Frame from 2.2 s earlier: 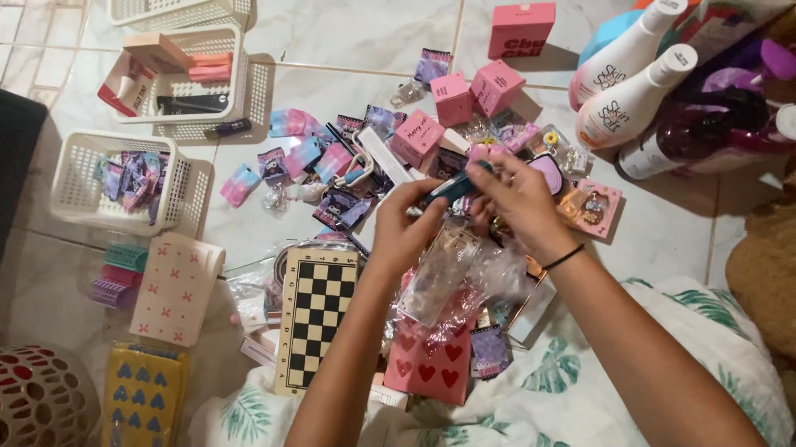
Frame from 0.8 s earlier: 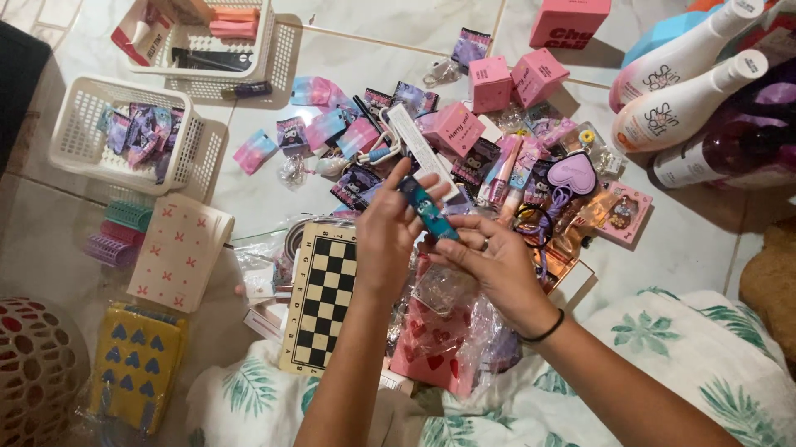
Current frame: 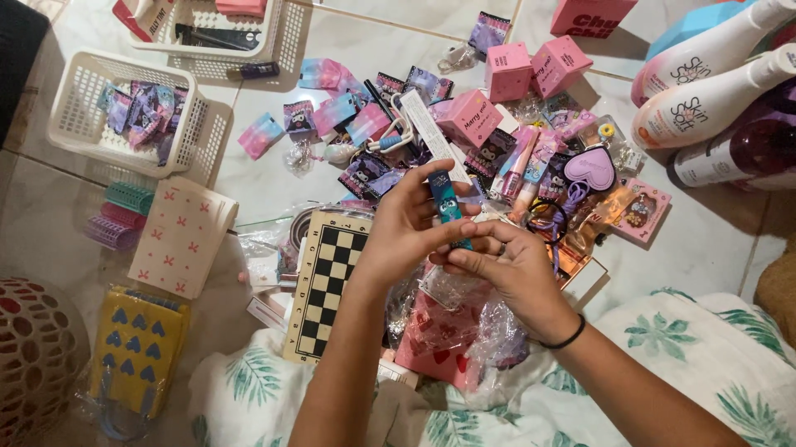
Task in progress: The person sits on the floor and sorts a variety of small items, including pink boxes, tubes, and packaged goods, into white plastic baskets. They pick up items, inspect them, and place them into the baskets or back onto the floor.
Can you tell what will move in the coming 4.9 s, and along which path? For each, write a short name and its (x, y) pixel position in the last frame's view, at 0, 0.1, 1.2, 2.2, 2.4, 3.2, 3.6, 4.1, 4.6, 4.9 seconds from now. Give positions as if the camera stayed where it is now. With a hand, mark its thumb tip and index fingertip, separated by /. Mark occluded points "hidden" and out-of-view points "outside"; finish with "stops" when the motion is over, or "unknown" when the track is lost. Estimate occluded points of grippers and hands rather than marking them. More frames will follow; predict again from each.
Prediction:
small teal box: (448, 209) (449, 212) (469, 202) (457, 205) (456, 208) (461, 208) (460, 209) (454, 220) (425, 215) (401, 228)
left hand: (465, 221)/(454, 164) (459, 209)/(454, 167) (431, 182)/(445, 159) (422, 184)/(440, 161) (423, 185)/(441, 163) (468, 228)/(459, 163) (471, 236)/(460, 163) (447, 201)/(453, 174) (417, 219)/(420, 180) (387, 228)/(391, 211)
right hand: (462, 252)/(456, 232) (462, 254)/(456, 236) (478, 228)/(500, 207) (460, 239)/(485, 220) (455, 244)/(486, 222) (459, 243)/(489, 226) (462, 245)/(490, 226) (451, 258)/(482, 236) (465, 221)/(463, 240) (471, 207)/(453, 250)

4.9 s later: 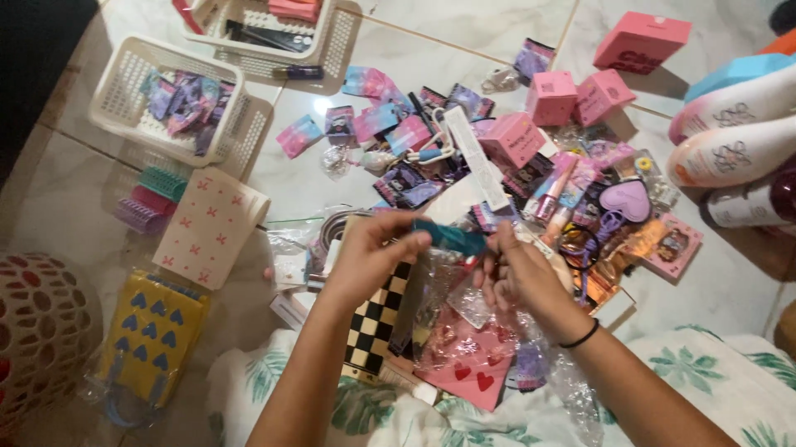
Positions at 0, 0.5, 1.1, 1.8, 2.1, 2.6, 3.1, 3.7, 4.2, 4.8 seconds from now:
small teal box: (449, 237) (360, 175) (255, 21) (284, 22) stops
black wristwatch in clear case: (455, 199) (455, 199) (455, 199) (455, 199) (455, 199) (455, 199) (464, 187) (457, 174) (513, 179) (480, 219)
long white box: (476, 158) (476, 158) (476, 158) (476, 158) (476, 158) (476, 158) (476, 158) (545, 140) (581, 167) (544, 178)
left hand: (425, 238)/(428, 221) (340, 179)/(341, 172) (260, 29)/(249, 30) (273, 23)/(272, 20) (326, 48)/(326, 51) (431, 208)/(413, 179) (438, 208)/(430, 181) (403, 192)/(404, 194) (464, 242)/(456, 252) (474, 224)/(461, 251)
right hand: (507, 225)/(483, 265) (420, 221)/(427, 177) (342, 116)/(337, 93) (379, 128)/(377, 113) (418, 129)/(409, 124) (508, 235)/(503, 217) (480, 209)/(480, 189) (551, 191)/(529, 178) (512, 191)/(517, 178) (480, 210)/(488, 194)

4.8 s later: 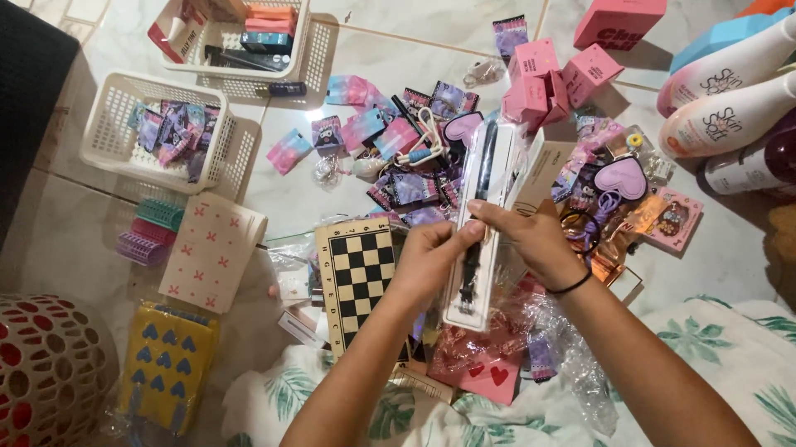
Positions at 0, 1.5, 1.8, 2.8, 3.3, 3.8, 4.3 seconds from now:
black wristwatch in clear case: (481, 221) (498, 189) (497, 177) (422, 190) (433, 187) (402, 193) (404, 190)
long white box: (542, 174) (621, 154) (627, 153) (582, 153) (591, 151) (554, 168) (556, 168)
left hand: (476, 227)/(466, 254) (424, 247)/(425, 234) (387, 219)/(393, 217) (340, 194)/(336, 190) (339, 186)/(343, 189) (293, 187)/(313, 186) (299, 184)/(316, 192)
right hand: (480, 212)/(488, 194) (532, 169)/(545, 152) (547, 158)/(552, 149) (521, 184)/(524, 180) (529, 174)/(536, 177) (499, 204)/(500, 201) (503, 203)/(504, 201)

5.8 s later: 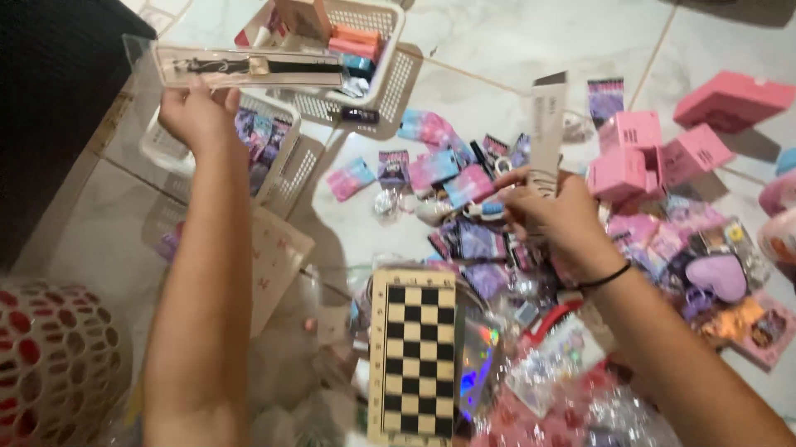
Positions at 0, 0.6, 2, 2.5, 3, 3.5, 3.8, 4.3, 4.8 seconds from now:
black wristwatch in clear case: (252, 67) (301, 76) (299, 69) (393, 188) (402, 191) stops
long white box: (545, 149) (515, 152) (505, 163) (503, 165) (452, 179) (463, 147) (458, 142) (370, 98) (333, 87)
left hand: (197, 81)/(194, 71) (242, 71)/(249, 67) (287, 73)/(300, 60) (386, 154)/(380, 146) (401, 156)/(402, 122) (375, 144)/(383, 135) (408, 130)/(412, 134) (309, 73)/(313, 73) (285, 68)/(280, 62)
right hand: (505, 194)/(500, 189) (489, 191)/(489, 187) (526, 182)/(504, 169) (524, 206)/(515, 181) (494, 186)/(468, 201) (504, 158)/(484, 175) (494, 156)/(477, 169) (480, 145)/(459, 149) (454, 156)/(436, 163)

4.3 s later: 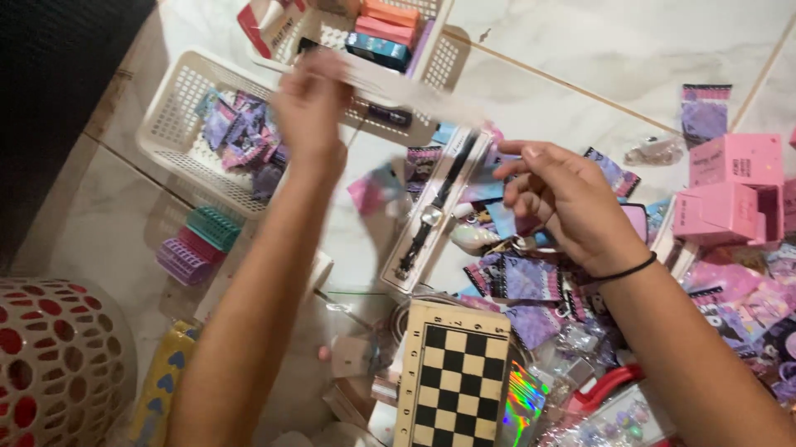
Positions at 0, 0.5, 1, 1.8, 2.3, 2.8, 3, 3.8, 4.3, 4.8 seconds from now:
long white box: (404, 89) (357, 71) (368, 67) stops
round peach Milkshake compact: hidden hidden hidden hidden (541, 196) (550, 197) (547, 190) (600, 317) (597, 324) (622, 334)
white cord keychain: hidden hidden hidden (590, 219) (519, 183) (518, 207) stops
left hand: (332, 55)/(337, 55) (303, 47)/(297, 39) (383, 126)/(390, 115) (525, 240)/(525, 199) (490, 200)/(468, 166) (556, 221)/(552, 174) (543, 202)/(537, 174) (644, 346)/(593, 287) (571, 294)/(586, 317) (617, 359)/(614, 328)
right hand: (535, 151)/(506, 153) (499, 162)/(477, 168) (551, 187)/(530, 193) (632, 334)/(609, 324) (645, 324)/(620, 317) (619, 299)/(595, 294) (623, 299)/(597, 294) (655, 301)/(606, 283) (659, 305)/(625, 293) outside

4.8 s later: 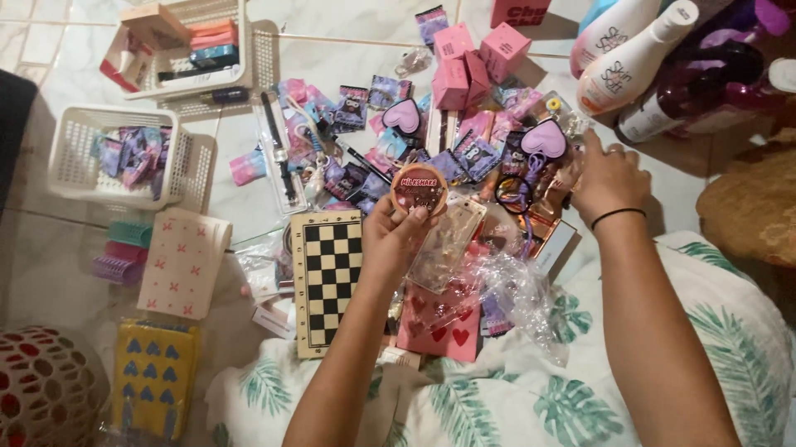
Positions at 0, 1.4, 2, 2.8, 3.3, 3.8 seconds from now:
round peach Milkshake compact: (419, 191) (348, 182) (404, 197) stops
left hand: (422, 209)/(418, 191) (343, 200)/(323, 177) (394, 214)/(377, 186) (416, 239)/(370, 170) (415, 237)/(389, 174) (412, 235)/(389, 175)
right hand: (574, 168)/(588, 132) (436, 194)/(435, 164) (434, 204)/(427, 167) (427, 203)/(421, 174) stops

